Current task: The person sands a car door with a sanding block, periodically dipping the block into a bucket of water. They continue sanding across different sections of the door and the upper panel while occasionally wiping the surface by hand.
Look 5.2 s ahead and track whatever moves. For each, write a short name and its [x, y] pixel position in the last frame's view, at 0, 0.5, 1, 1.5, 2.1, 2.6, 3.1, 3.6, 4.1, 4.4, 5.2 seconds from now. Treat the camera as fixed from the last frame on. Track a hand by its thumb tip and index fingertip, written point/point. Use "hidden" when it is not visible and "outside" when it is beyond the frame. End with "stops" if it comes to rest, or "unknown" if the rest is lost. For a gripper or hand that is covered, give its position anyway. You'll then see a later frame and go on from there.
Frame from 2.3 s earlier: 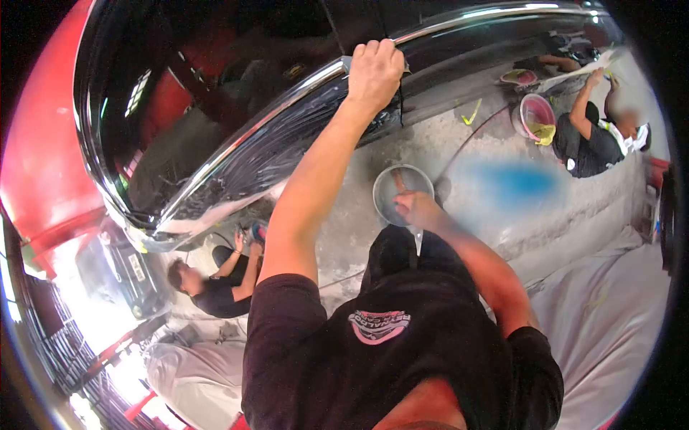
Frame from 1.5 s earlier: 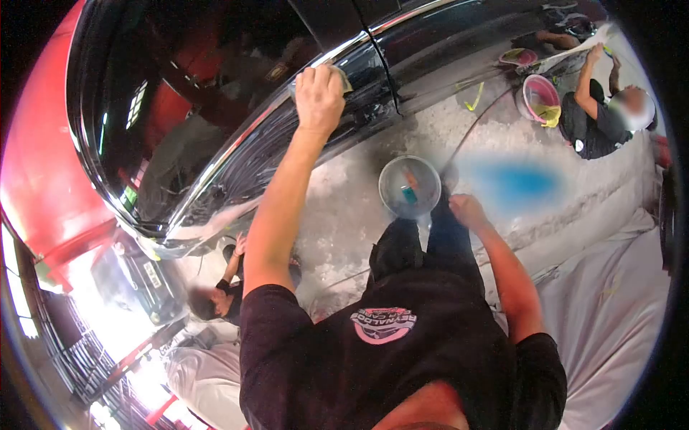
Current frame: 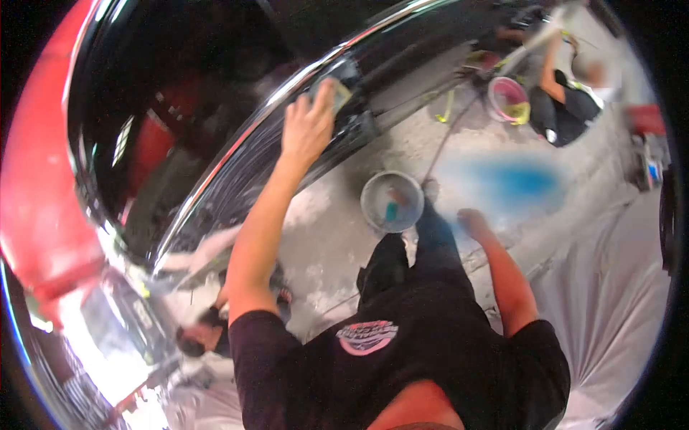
sanding block with sandpaper: [333, 95] [330, 90] [341, 77] [341, 89] [313, 101] [303, 112] [272, 148] [277, 124] [272, 125] [221, 176] [234, 163]
left hand: [325, 117]/[327, 91] [325, 113]/[327, 88] [338, 96]/[338, 71] [334, 104]/[338, 80] [306, 118]/[308, 94] [306, 132]/[297, 108] [300, 225]/[279, 209] [382, 307]/[373, 307] [390, 306]/[387, 303] [386, 308]/[384, 306] [363, 322]/[364, 319]
right hand: [458, 220]/[457, 217] [456, 225]/[457, 223] [460, 223]/[461, 221] [461, 219]/[462, 216] [461, 216]/[461, 213] [359, 163]/[355, 157] [287, 147]/[263, 140] [286, 122]/[269, 120] [281, 121]/[267, 123] [231, 174]/[226, 175] [242, 163]/[234, 165]

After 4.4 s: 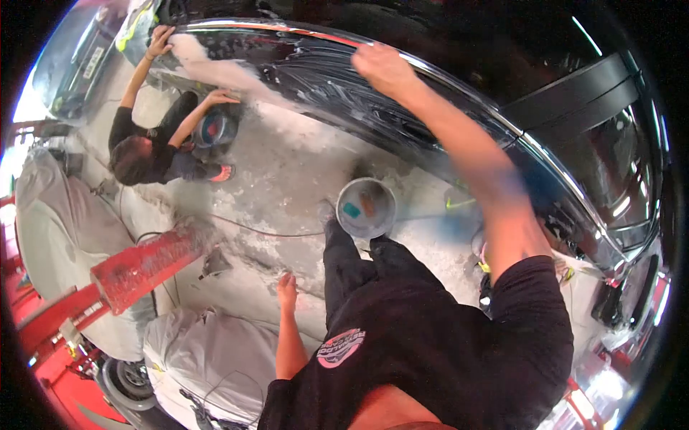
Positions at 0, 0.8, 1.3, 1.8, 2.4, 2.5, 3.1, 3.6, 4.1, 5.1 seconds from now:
sanding block with sandpaper: [361, 56] [390, 68] [285, 38] [316, 41] [400, 65] [459, 100] [487, 120] [391, 69] [296, 44] [237, 34]
left hand: [293, 277]/[290, 272] [264, 268]/[264, 264] [277, 256]/[279, 254] [299, 273]/[300, 271] [311, 265]/[311, 262] [305, 257]/[306, 253] [306, 265]/[307, 262] [298, 270]/[299, 267] [285, 264]/[288, 261] [280, 259]/[283, 257]
right hand: [368, 65]/[365, 61] [395, 77]/[389, 70] [298, 47]/[301, 45] [321, 51]/[324, 50] [403, 79]/[407, 78] [461, 112]/[461, 106] [488, 128]/[487, 117] [397, 78]/[393, 71] [304, 49]/[301, 45] [247, 39]/[251, 38]

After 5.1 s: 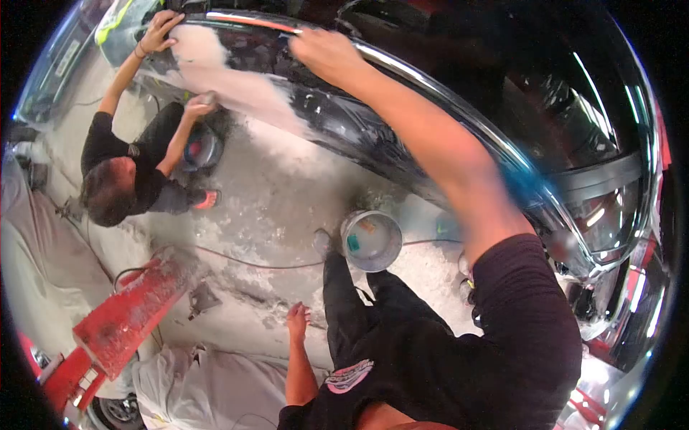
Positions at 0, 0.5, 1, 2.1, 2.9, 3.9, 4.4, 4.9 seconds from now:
sanding block with sandpaper: [297, 42] [376, 68] [446, 107] [493, 146] [422, 100] [304, 48] [238, 31] [222, 35]
left hand: [301, 307]/[301, 303] [303, 307]/[303, 304] [338, 309]/[336, 307] [341, 308]/[339, 304] [315, 319]/[316, 315] [299, 310]/[299, 307] [306, 322]/[307, 319] [304, 322]/[306, 319]
right hand: [311, 52]/[315, 53] [379, 80]/[384, 82] [448, 122]/[452, 121] [496, 158]/[498, 155] [417, 99]/[416, 93] [310, 56]/[311, 53] [246, 37]/[247, 37] [230, 37]/[232, 35]

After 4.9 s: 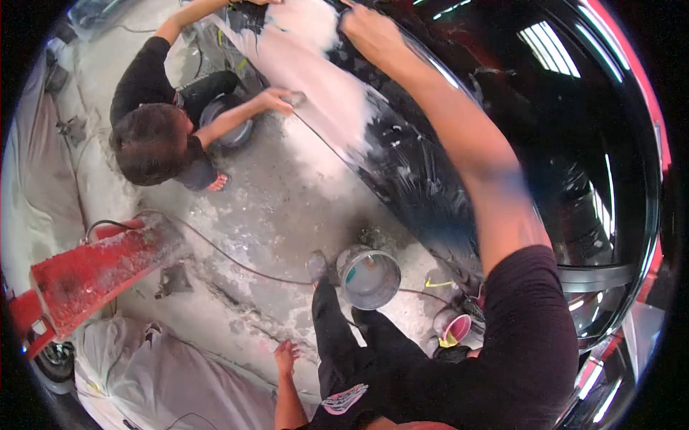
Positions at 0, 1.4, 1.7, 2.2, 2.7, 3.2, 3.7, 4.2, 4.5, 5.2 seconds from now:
sanding block with sandpaper: [348, 20] [384, 49] [462, 117] [481, 136] [505, 167] [540, 244] [550, 270] [487, 319] [474, 313] [506, 228]
left hand: [289, 344]/[291, 341] [294, 344]/[295, 340] [278, 326]/[279, 322] [287, 321]/[286, 319] [320, 339]/[319, 335] [335, 332]/[331, 328] [354, 336]/[349, 330] [475, 329]/[471, 311] [463, 309]/[457, 309] [512, 235]/[504, 211]
right hand: [355, 27]/[357, 27] [391, 57]/[390, 53] [463, 130]/[464, 119] [479, 151]/[481, 143] [502, 180]/[503, 182] [537, 251]/[539, 251] [548, 276]/[550, 273] [488, 328]/[489, 319] [485, 326]/[481, 315] [535, 288]/[534, 276]

